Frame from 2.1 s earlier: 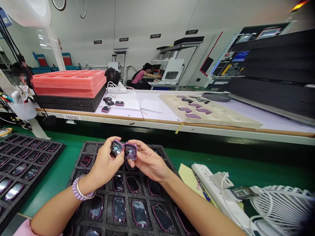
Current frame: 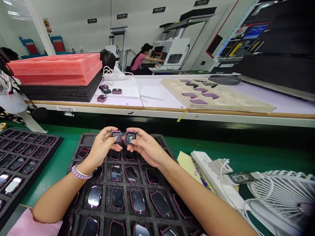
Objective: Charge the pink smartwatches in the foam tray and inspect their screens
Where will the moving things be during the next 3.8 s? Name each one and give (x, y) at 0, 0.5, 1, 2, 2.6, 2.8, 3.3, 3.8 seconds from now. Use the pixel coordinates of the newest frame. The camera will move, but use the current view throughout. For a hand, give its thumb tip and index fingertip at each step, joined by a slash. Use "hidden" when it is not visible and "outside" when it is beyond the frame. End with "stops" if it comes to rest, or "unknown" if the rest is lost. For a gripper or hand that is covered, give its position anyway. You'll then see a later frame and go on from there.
left hand: (118, 138)/(116, 130) (120, 140)/(118, 132) (120, 139)/(118, 131) (120, 145)/(119, 131) (121, 145)/(118, 130) (118, 137)/(118, 131) (120, 140)/(120, 133) (120, 141)/(119, 132)
right hand: (130, 141)/(127, 131) (128, 141)/(126, 132) (129, 143)/(126, 131) (134, 131)/(128, 131) (130, 144)/(127, 131) (129, 144)/(127, 131) (128, 141)/(127, 133) (129, 141)/(126, 133)

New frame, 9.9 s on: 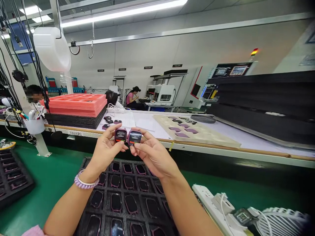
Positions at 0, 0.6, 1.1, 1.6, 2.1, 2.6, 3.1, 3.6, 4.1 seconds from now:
pink smartwatch body: (121, 136) (125, 139) (124, 138) (116, 130) (109, 127) (109, 127) (110, 127) (110, 129) (112, 130)
pink smartwatch body: (135, 138) (138, 139) (137, 138) (140, 133) (146, 131) (145, 132) (145, 132) stops
left hand: (127, 141)/(122, 124) (127, 140)/(126, 127) (124, 143)/(125, 126) (117, 136)/(115, 119) (116, 133)/(109, 118) (117, 131)/(109, 117) (119, 133)/(111, 118) (116, 131)/(112, 121) (118, 132)/(114, 122)
right hand: (133, 143)/(132, 129) (133, 141)/(133, 131) (134, 139)/(133, 130) (144, 130)/(140, 124) (144, 137)/(146, 123) (143, 137)/(144, 124) (145, 133)/(144, 124) (143, 138)/(143, 126) (142, 135)/(143, 127)

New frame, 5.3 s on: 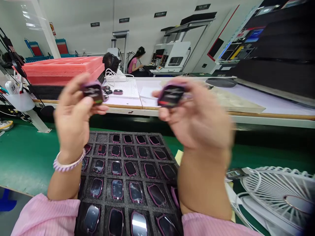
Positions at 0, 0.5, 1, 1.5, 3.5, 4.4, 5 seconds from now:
pink smartwatch body: (93, 94) (97, 100) (100, 103) (102, 106) (105, 108) (112, 112) (113, 114)
pink smartwatch body: (171, 96) (161, 99) (150, 102) (111, 120) (124, 113) (129, 114) (133, 115)

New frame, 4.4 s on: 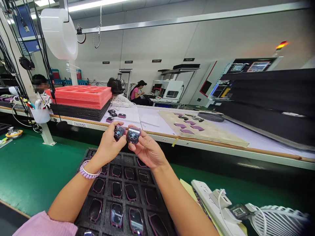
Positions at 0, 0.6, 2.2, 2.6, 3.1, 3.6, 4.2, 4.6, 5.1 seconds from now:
pink smartwatch body: (119, 132) (120, 134) (121, 134) (121, 134) (121, 133) (122, 133) (124, 133) stops
left hand: (125, 136)/(123, 124) (127, 138)/(126, 125) (127, 138)/(127, 125) (127, 137)/(127, 126) (123, 127)/(122, 126) (123, 134)/(123, 126) (127, 136)/(125, 128) (127, 140)/(126, 127) (125, 137)/(126, 129)

